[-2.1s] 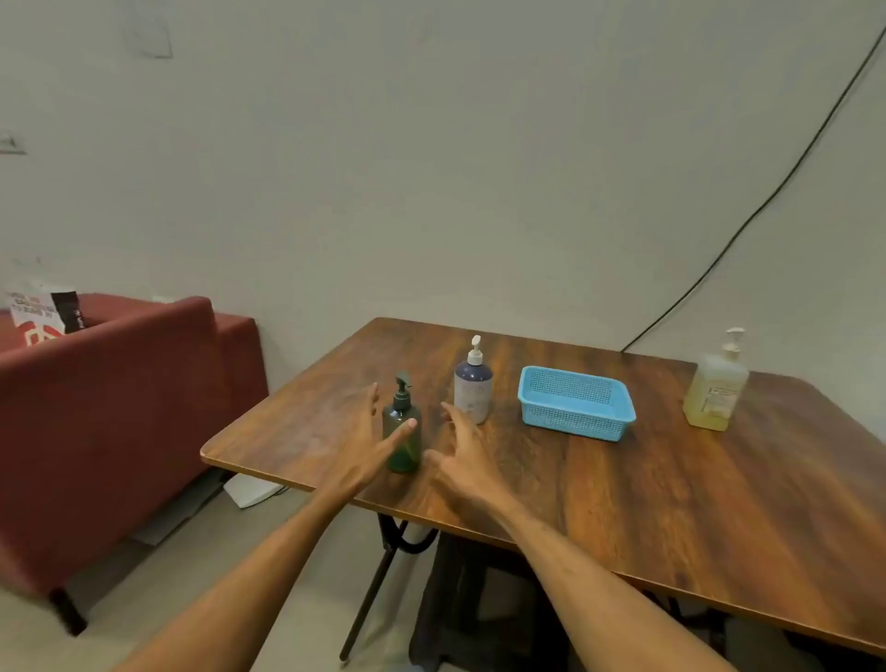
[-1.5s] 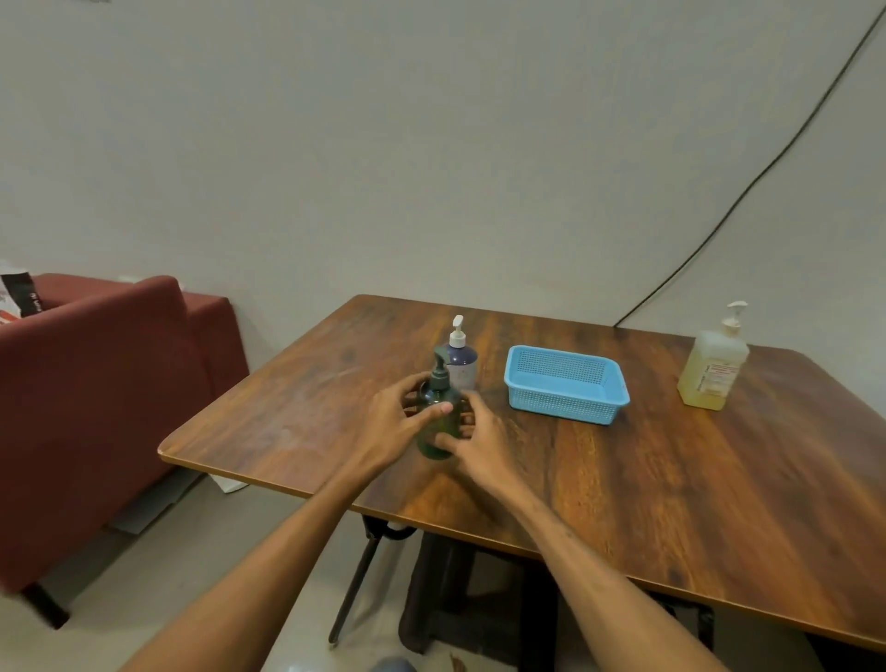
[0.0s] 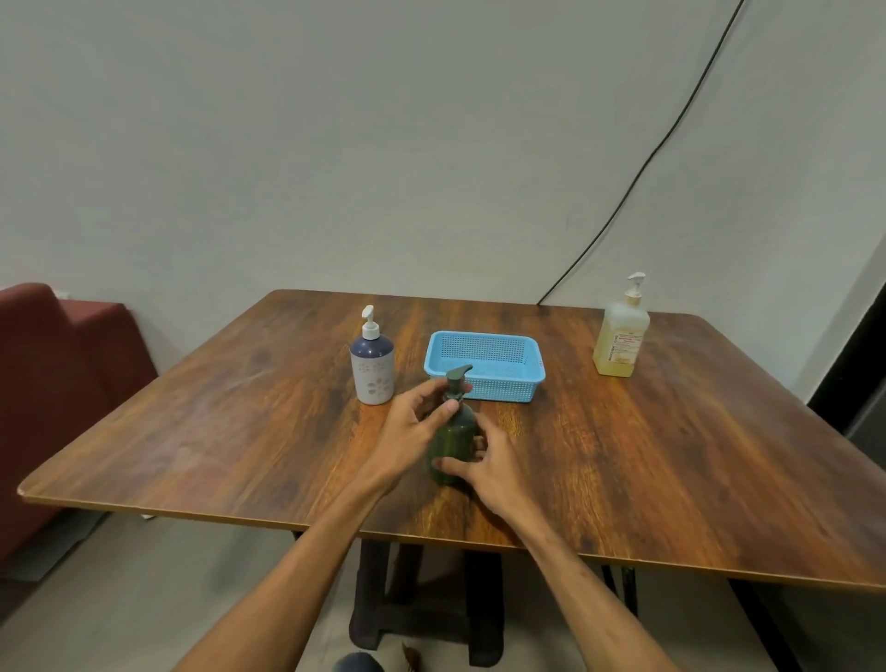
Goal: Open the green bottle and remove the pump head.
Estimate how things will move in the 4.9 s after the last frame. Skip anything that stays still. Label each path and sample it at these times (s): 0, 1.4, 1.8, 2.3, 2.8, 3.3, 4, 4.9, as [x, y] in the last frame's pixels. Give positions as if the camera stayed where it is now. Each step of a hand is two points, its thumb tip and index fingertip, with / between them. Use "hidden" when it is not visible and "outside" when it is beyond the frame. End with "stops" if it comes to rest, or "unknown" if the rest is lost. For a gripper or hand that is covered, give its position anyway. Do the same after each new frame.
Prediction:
green pump head with yellow tube: [455, 385] [454, 387] [454, 385] [454, 384] [431, 345] [378, 346] [365, 449] [364, 447]
left hand: [453, 401]/[459, 376] [470, 404]/[448, 375] [460, 403]/[451, 379] [458, 407]/[454, 382] [449, 358]/[427, 335] [388, 357]/[364, 334] [376, 459]/[363, 446] [388, 466]/[363, 435]
right hand: [433, 460]/[453, 410] [432, 459]/[455, 410] [432, 460]/[455, 410] [432, 461]/[456, 410] [429, 463]/[456, 410] [431, 463]/[458, 410] [432, 461]/[464, 406] [438, 466]/[477, 407]

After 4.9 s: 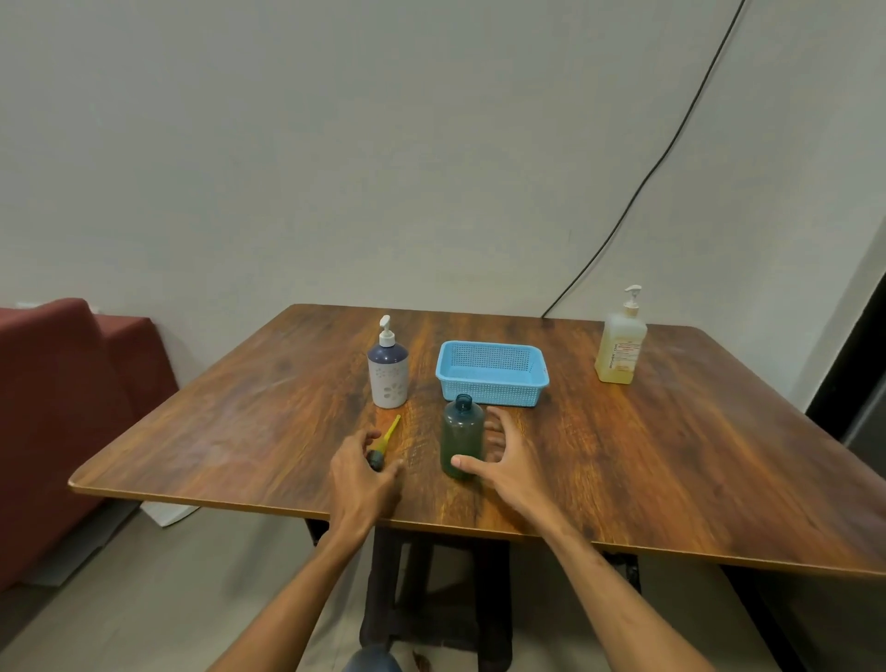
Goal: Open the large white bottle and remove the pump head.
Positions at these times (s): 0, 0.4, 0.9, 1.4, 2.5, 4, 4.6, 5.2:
large white bottle: [620, 348] [620, 348] [620, 348] [623, 345] [613, 433] stops
white pump head: [631, 301] [631, 301] [631, 301] [631, 301] [625, 370] [632, 368] stops
left hand: [405, 460]/[382, 432] [524, 374]/[510, 347] [621, 356]/[595, 333] [638, 331]/[614, 311] [618, 416]/[635, 381] [637, 409]/[617, 376] stops
right hand: [451, 458]/[486, 406] [547, 392]/[567, 365] [626, 363]/[648, 344] [616, 355]/[633, 321] [634, 439]/[631, 388] [612, 382]/[621, 372] [620, 385]/[630, 373] [613, 380]/[626, 364]

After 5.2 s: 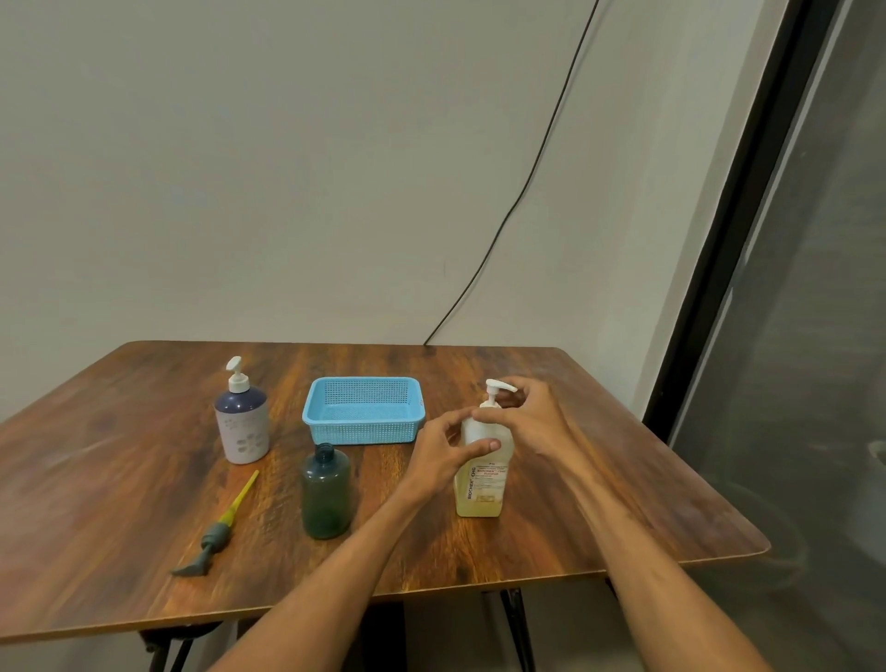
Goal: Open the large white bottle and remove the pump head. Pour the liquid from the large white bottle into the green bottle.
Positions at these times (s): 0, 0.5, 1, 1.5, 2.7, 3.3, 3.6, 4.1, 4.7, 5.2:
large white bottle: [483, 467] [482, 466] [482, 467] [482, 466] [483, 465] [483, 465] [483, 465] [482, 466] [436, 479] [407, 476]
white pump head: [493, 398] [491, 398] [491, 396] [497, 392] [554, 388] [523, 493] [516, 502] [500, 527] stops
left hand: [496, 442]/[479, 411] [495, 443]/[481, 414] [494, 443]/[482, 415] [497, 443]/[478, 408] [496, 443]/[477, 409] [496, 443]/[476, 410] [494, 442]/[477, 408] [473, 449]/[441, 404] [373, 484]/[362, 456] [359, 503]/[304, 449]
right hand: [475, 414]/[487, 396] [471, 410]/[500, 385] [468, 412]/[490, 397] [491, 407]/[491, 390] [545, 387]/[556, 381] [516, 493]/[526, 479] [500, 500]/[524, 468] [469, 486]/[496, 422] [414, 487]/[451, 439] [381, 486]/[415, 430]

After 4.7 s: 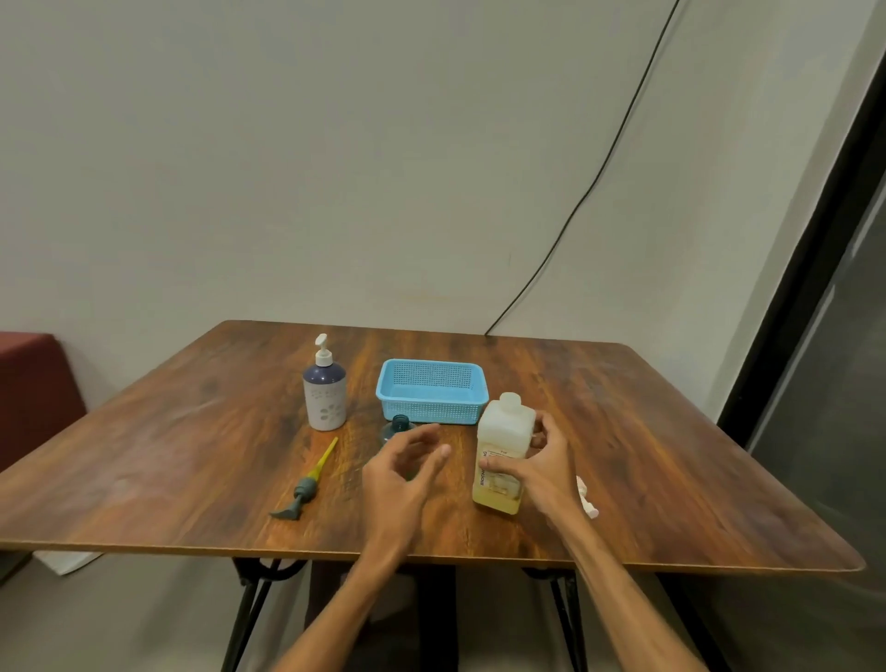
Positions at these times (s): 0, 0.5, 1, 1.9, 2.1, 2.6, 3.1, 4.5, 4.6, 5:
green bottle: [396, 434] [397, 457] [406, 452] [412, 450] [413, 451] [414, 451] [417, 451] [427, 447] stops
large white bottle: [503, 456] [476, 450] [475, 435] [488, 422] [490, 421] [492, 419] [495, 418] [505, 411] stops
left hand: [447, 452]/[437, 426] [431, 470]/[382, 419] [437, 471]/[405, 420] [439, 470]/[413, 412] [438, 470]/[412, 412] [440, 473]/[412, 415] [442, 472]/[416, 415] [450, 469]/[422, 410] stops
right hand: [481, 461]/[518, 420] [452, 457]/[484, 408] [455, 453]/[474, 391] [480, 448]/[479, 391] [481, 449]/[481, 394] [495, 436]/[485, 382] [490, 447]/[485, 389] [502, 437]/[494, 382] stops

